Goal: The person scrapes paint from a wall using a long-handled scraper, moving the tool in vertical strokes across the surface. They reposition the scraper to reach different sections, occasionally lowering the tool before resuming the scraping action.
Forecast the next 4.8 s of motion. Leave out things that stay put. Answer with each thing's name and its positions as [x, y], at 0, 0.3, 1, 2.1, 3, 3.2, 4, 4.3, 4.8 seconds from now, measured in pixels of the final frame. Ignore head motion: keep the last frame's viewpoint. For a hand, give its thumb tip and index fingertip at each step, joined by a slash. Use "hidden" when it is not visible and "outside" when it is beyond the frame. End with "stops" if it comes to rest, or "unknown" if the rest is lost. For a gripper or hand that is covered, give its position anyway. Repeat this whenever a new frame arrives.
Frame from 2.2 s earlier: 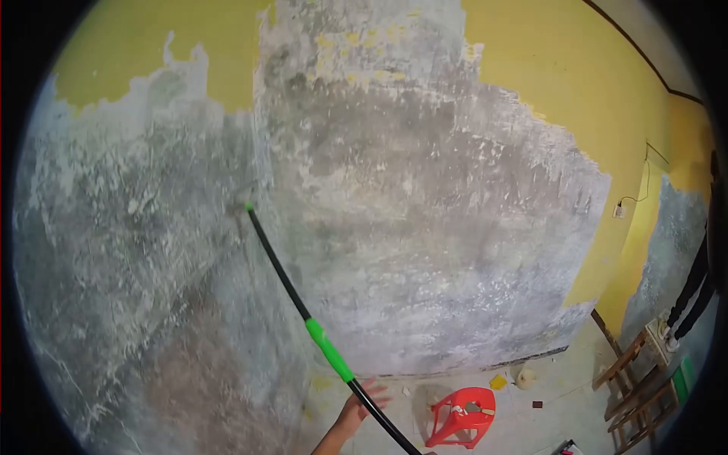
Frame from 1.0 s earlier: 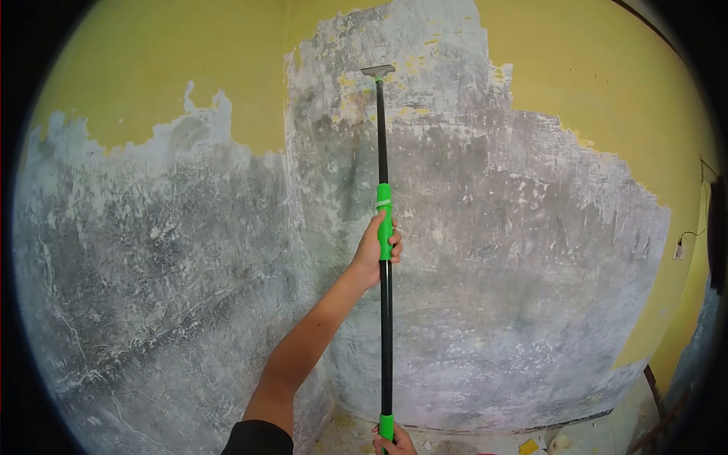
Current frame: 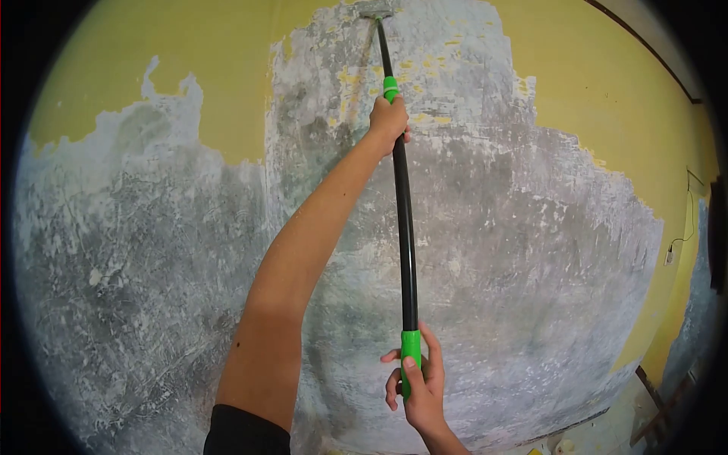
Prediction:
long-handled black and green scraper: [398, 131] [408, 141] [439, 135] [448, 129] [373, 149] [338, 150] [300, 148] [300, 152] [322, 147]
left hand: [401, 96]/[399, 104] [415, 109]/[412, 112] [433, 103]/[433, 106] [442, 93]/[440, 99] [377, 117]/[377, 125] [356, 116]/[356, 123] [338, 114]/[337, 120] [334, 116]/[335, 121] [351, 108]/[355, 111]
right hand: [413, 356]/[415, 329] [407, 396]/[423, 356] [463, 394]/[465, 353] [473, 393]/[473, 351] [383, 405]/[394, 372] [342, 394]/[357, 359] [315, 387]/[293, 374] [317, 383]/[292, 384] [361, 379]/[333, 383]

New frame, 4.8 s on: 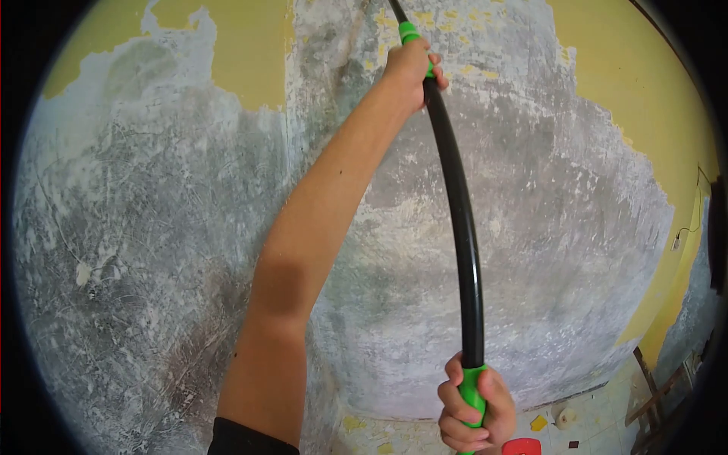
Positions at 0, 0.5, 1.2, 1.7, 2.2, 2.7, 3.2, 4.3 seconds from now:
long-handled black and green scraper: [428, 75] [420, 75] [434, 72] [431, 55] [426, 56] [430, 30] [450, 35] [466, 36]
left hand: [427, 43]/[429, 48] [417, 50]/[418, 53] [435, 48]/[434, 51] [428, 29]/[428, 34] [427, 34]/[427, 38] [421, 8]/[422, 15] [440, 20]/[440, 25] [448, 13]/[451, 20]
right hand: [488, 366]/[452, 377] [488, 376]/[450, 389] [473, 345]/[439, 355] [477, 313]/[443, 322] [478, 352]/[436, 358] [501, 316]/[456, 317] [524, 363]/[488, 381] [544, 318]/[507, 325]

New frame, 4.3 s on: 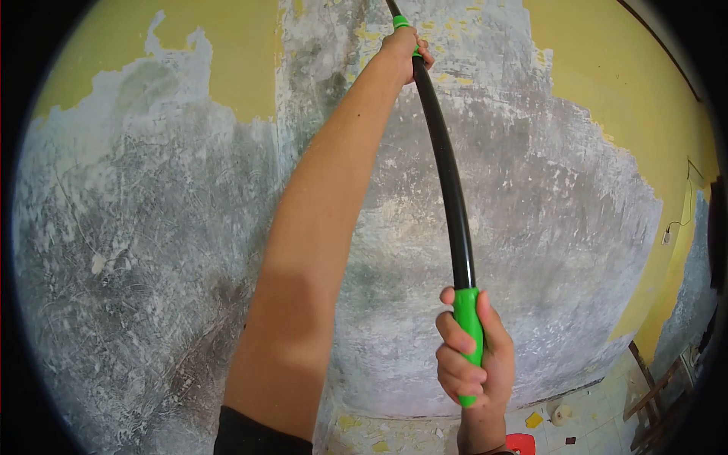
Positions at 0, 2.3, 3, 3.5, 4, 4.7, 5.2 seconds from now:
long-handled black and green scraper: [415, 57] outside outside hidden hidden [286, 245] [283, 223]
left hand: [414, 30]/[416, 36] outside outside unknown

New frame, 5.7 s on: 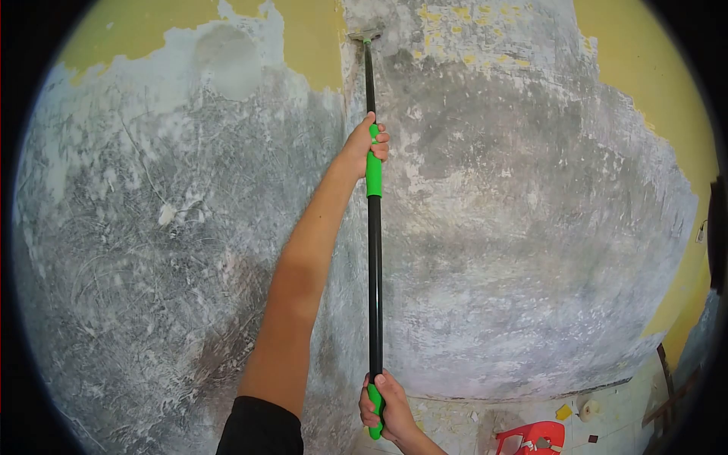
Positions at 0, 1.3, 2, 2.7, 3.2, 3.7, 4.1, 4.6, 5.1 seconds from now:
long-handled black and green scraper: [374, 168] [382, 166] [385, 163] [384, 155] [380, 154] [398, 192] [454, 229] [457, 233] [465, 216]
left hand: [372, 112]/[379, 130] [381, 110]/[388, 126] [381, 107]/[390, 123] [379, 102]/[388, 116] [376, 101]/[385, 115] [393, 129]/[403, 147] [454, 164]/[462, 184] [459, 171]/[464, 191] [465, 152]/[471, 172]
right hand: [380, 376]/[367, 385] [392, 377]/[379, 393] [399, 375]/[387, 387] [408, 374]/[394, 387] [404, 378]/[390, 392] [412, 399]/[397, 414] [432, 419]/[419, 435] [434, 414]/[426, 434] [449, 393]/[442, 416]

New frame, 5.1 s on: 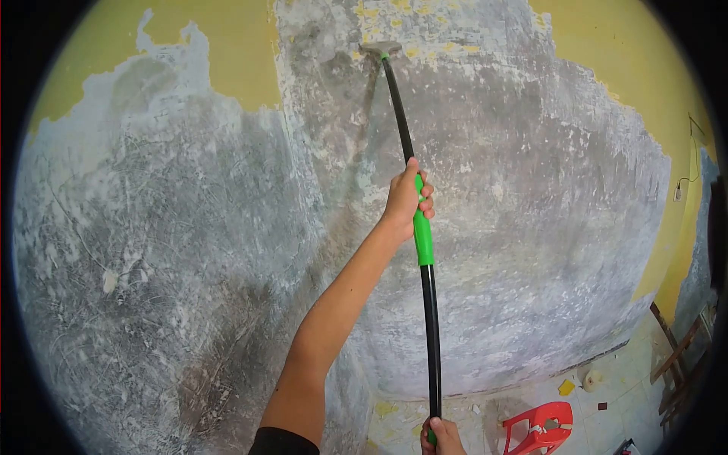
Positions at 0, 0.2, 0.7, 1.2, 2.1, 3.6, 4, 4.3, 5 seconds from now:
long-handled black and green scraper: [422, 230] [422, 214] [423, 229] [399, 254] [407, 237] outside outside outside [487, 394]
left hand: [414, 157]/[424, 178] [412, 140]/[421, 160] [414, 153]/[423, 172] [392, 183]/[401, 204] [392, 170]/[403, 187] outside outside outside unknown
right hand: [437, 415]/[434, 436] [439, 403]/[430, 422] [438, 432]/[427, 452] [416, 438]/outside [444, 422]/[439, 438] unknown

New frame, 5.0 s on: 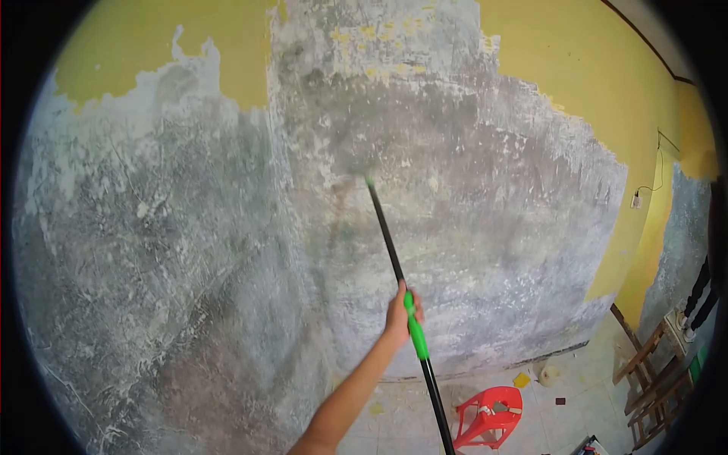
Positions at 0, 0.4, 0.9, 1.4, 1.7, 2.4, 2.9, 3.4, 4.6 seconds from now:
long-handled black and green scraper: [399, 325] [378, 222] [384, 217] [403, 199] [393, 199] [378, 217] [365, 222] [363, 224] [360, 217]

